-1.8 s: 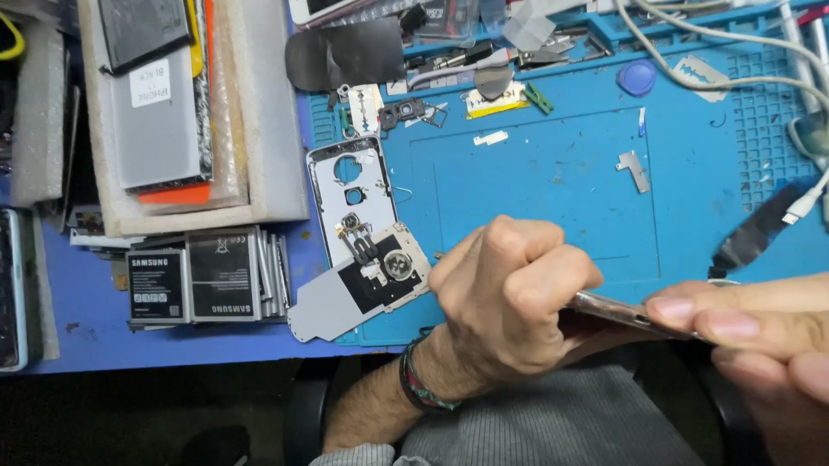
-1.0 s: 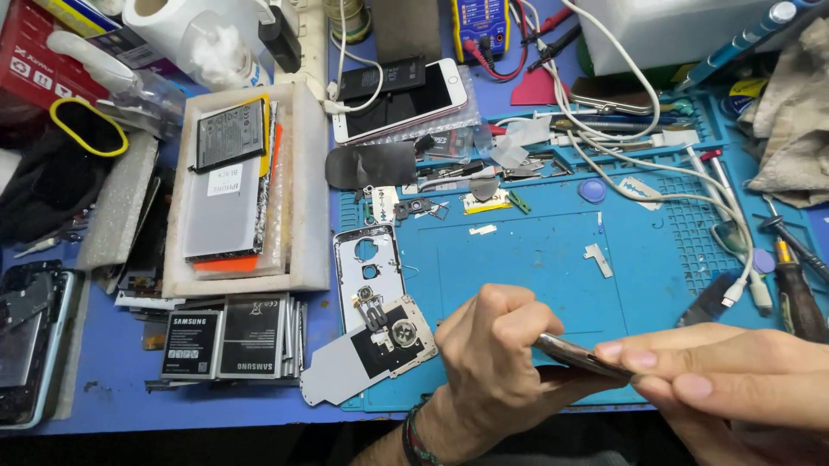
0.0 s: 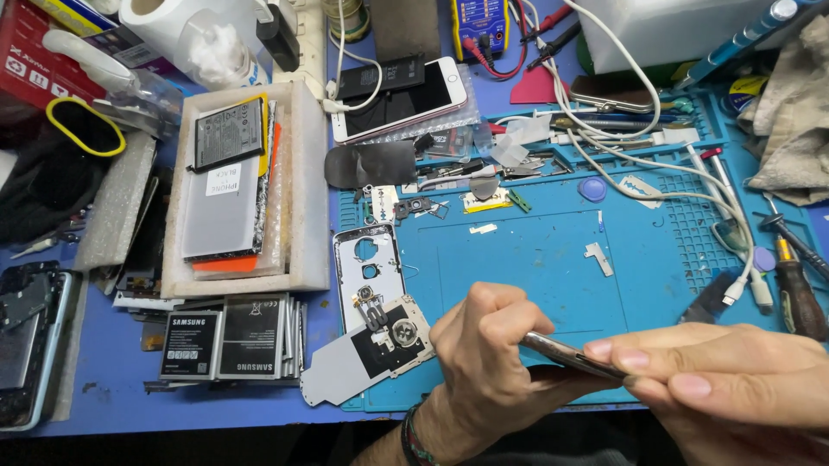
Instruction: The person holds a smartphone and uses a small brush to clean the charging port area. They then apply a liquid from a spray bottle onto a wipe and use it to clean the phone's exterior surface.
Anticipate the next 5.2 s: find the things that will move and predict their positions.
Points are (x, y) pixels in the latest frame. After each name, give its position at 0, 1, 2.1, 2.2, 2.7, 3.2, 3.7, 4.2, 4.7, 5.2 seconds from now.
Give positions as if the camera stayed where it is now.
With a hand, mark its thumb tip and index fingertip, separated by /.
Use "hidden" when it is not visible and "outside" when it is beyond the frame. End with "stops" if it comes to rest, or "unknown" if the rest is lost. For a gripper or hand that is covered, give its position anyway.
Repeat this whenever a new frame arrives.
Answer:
gold smartphone: (565, 355) (565, 352) (609, 367) (615, 369) (603, 363) (608, 366) (595, 348) (604, 344) (635, 357) (614, 356)
left hand: (624, 363)/(538, 325) (621, 365)/(541, 326) (642, 364)/(587, 337) (632, 355)/(592, 344) (635, 361)/(580, 332) (634, 361)/(588, 335) (640, 353)/(572, 318) (642, 340)/(577, 314) (663, 341)/(607, 325) (649, 354)/(590, 326)
right hand: (657, 422)/(657, 372) (683, 417)/(628, 360) (691, 404)/(694, 393) (686, 401)/(693, 388) (695, 398)/(690, 380) (699, 402)/(706, 389) (683, 380)/(700, 368) (686, 371)/(718, 362) (697, 386)/(683, 371) (685, 389)/(708, 374)

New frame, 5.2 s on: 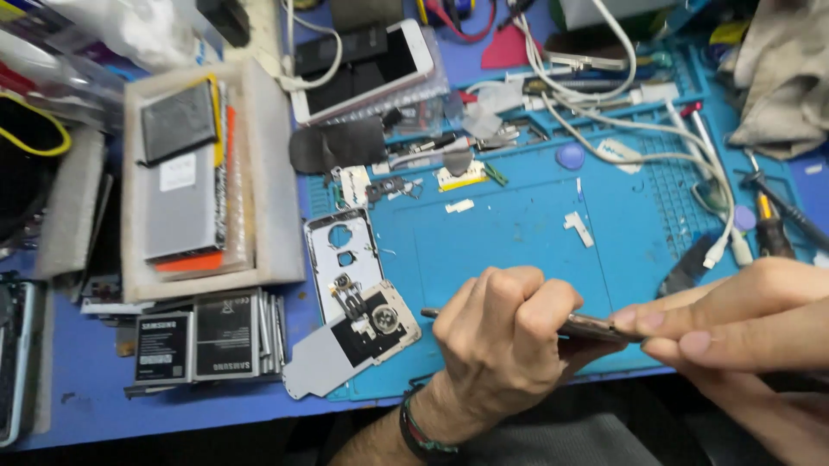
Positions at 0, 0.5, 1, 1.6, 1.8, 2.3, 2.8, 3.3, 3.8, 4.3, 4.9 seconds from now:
gold smartphone: (586, 329) (578, 330) (571, 329) (548, 338) (549, 339) (544, 336) (551, 344) (552, 345) (535, 340) (545, 340) (545, 338)
thin metal cleaning tool: hidden hidden hidden hidden hidden (645, 355) (639, 369) (641, 373) (628, 370) (635, 371) (639, 367)
left hand: (620, 325)/(561, 299) (627, 331)/(555, 297) (619, 335)/(549, 294) (614, 356)/(524, 300) (612, 353)/(526, 298) (600, 350)/(517, 300) (579, 343)/(523, 309) (564, 346)/(524, 309) (563, 340)/(511, 306) (571, 345)/(519, 304) (582, 341)/(519, 304)
right hand: (660, 356)/(681, 341) (657, 345)/(671, 339) (661, 342)/(682, 342) (641, 356)/(676, 356) (646, 369)/(678, 359) (684, 361)/(678, 366) (684, 381)/(690, 371) (690, 369)/(632, 360) (667, 359)/(618, 350) (670, 360)/(635, 355) (670, 364)/(633, 356)

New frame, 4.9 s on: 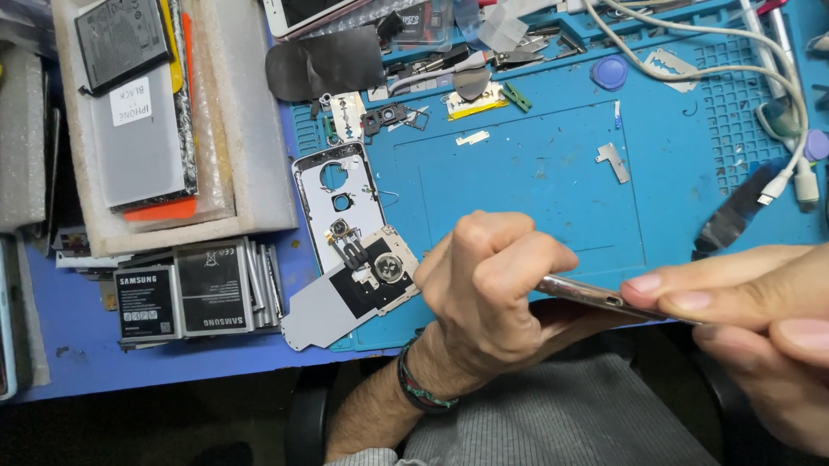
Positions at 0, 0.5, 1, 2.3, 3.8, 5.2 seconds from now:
gold smartphone: (584, 294) (585, 294) (563, 289) (582, 295) (562, 283) (567, 283)
thin metal cleaning tool: (684, 321) (674, 318) (660, 311) (681, 315) (650, 306) hidden
left hand: (634, 299)/(551, 253) (624, 300)/(554, 253) (620, 291)/(532, 248) (634, 304)/(548, 258) (634, 291)/(526, 241) (641, 292)/(531, 243)
right hand: (723, 318)/(678, 309) (726, 306)/(666, 301) (714, 297)/(648, 289) (731, 305)/(679, 299) (680, 315)/(738, 328) (663, 281)/(643, 291)

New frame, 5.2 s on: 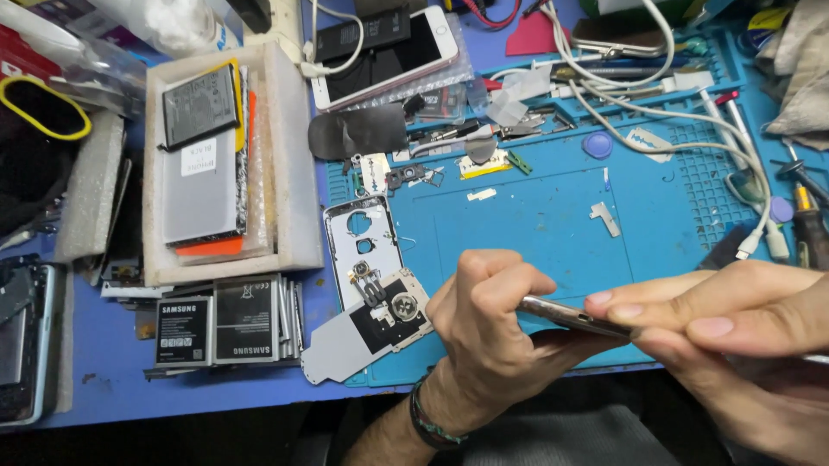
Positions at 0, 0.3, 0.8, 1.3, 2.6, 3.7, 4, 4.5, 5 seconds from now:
gold smartphone: (565, 316) (561, 315) (564, 310) (581, 342) (585, 321) (560, 315) (564, 316) (572, 317) (564, 317)
thin metal cleaning tool: hidden hidden hidden (719, 319) (648, 347) hidden hidden hidden hidden
left hand: (628, 325)/(534, 281) (614, 314)/(534, 281) (632, 330)/(521, 286) (627, 360)/(590, 271) (643, 304)/(550, 294) (613, 323)/(523, 291) (621, 326)/(527, 287) (623, 328)/(531, 286) (617, 322)/(526, 289)
right hand: (650, 319)/(633, 328) (666, 340)/(683, 336) (744, 383)/(732, 384) (715, 319)/(741, 283) (698, 364)/(658, 334) (662, 349)/(692, 344) (686, 351)/(716, 340) (685, 340)/(697, 343) (665, 330)/(677, 325)

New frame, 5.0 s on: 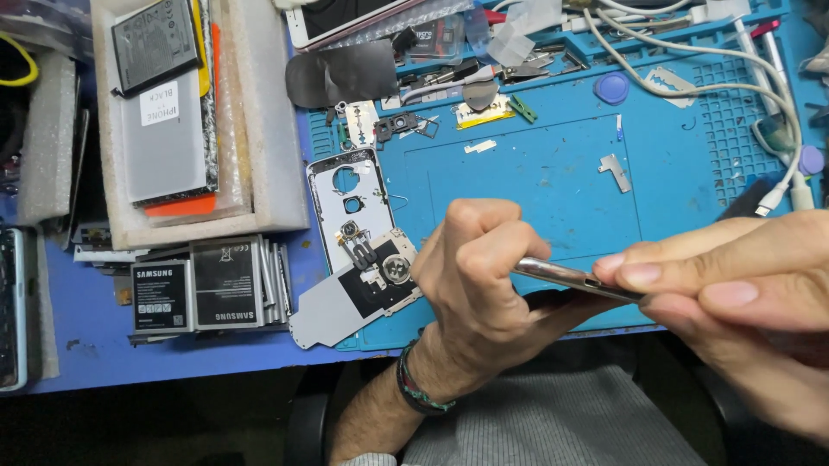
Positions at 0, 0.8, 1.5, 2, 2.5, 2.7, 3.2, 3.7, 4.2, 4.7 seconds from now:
gold smartphone: (567, 277) (577, 278) (564, 279) (562, 278) (583, 286) (600, 289) (607, 293) (598, 286) (595, 277) (575, 272)
left hand: (627, 282)/(526, 246) (632, 284)/(532, 244) (621, 283)/(522, 248) (619, 284)/(523, 243) (617, 278)/(546, 255) (638, 279)/(561, 253) (652, 274)/(568, 257) (654, 267)/(558, 252) (635, 285)/(554, 240) (628, 279)/(532, 233)
right hand: (678, 290)/(695, 285) (681, 290)/(670, 287) (664, 294)/(705, 297) (686, 293)/(647, 282) (727, 319)/(659, 293) (727, 321)/(682, 296) (717, 313)/(702, 296) (732, 311)/(673, 285) (685, 294)/(657, 270) (686, 294)/(727, 292)

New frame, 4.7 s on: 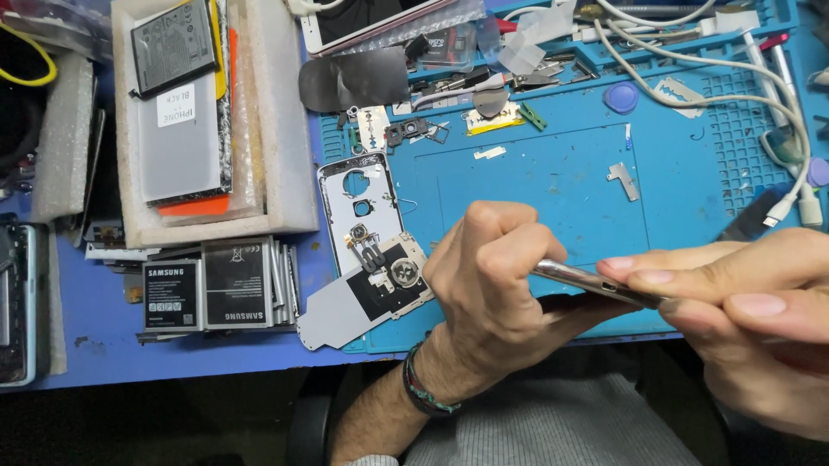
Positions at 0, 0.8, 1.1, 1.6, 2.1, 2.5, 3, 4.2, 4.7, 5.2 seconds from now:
gold smartphone: (589, 282) (634, 294) (623, 294) (607, 288) (601, 286) (597, 285) (596, 285) (616, 293) (626, 297) (588, 265)
left hand: (641, 290)/(546, 243) (664, 286)/(595, 260) (675, 285)/(582, 260) (650, 293)/(567, 248) (649, 291)/(564, 250) (647, 289)/(554, 248) (649, 288)/(556, 248) (643, 289)/(574, 258) (652, 299)/(585, 261) (636, 272)/(551, 154)
right hand: (697, 305)/(741, 305) (757, 316)/(682, 295) (783, 317)/(687, 295) (755, 307)/(667, 290) (693, 294)/(668, 287) (701, 311)/(702, 299) (701, 306)/(674, 302) (723, 307)/(696, 300) (719, 307)/(693, 303) (813, 254)/(768, 257)

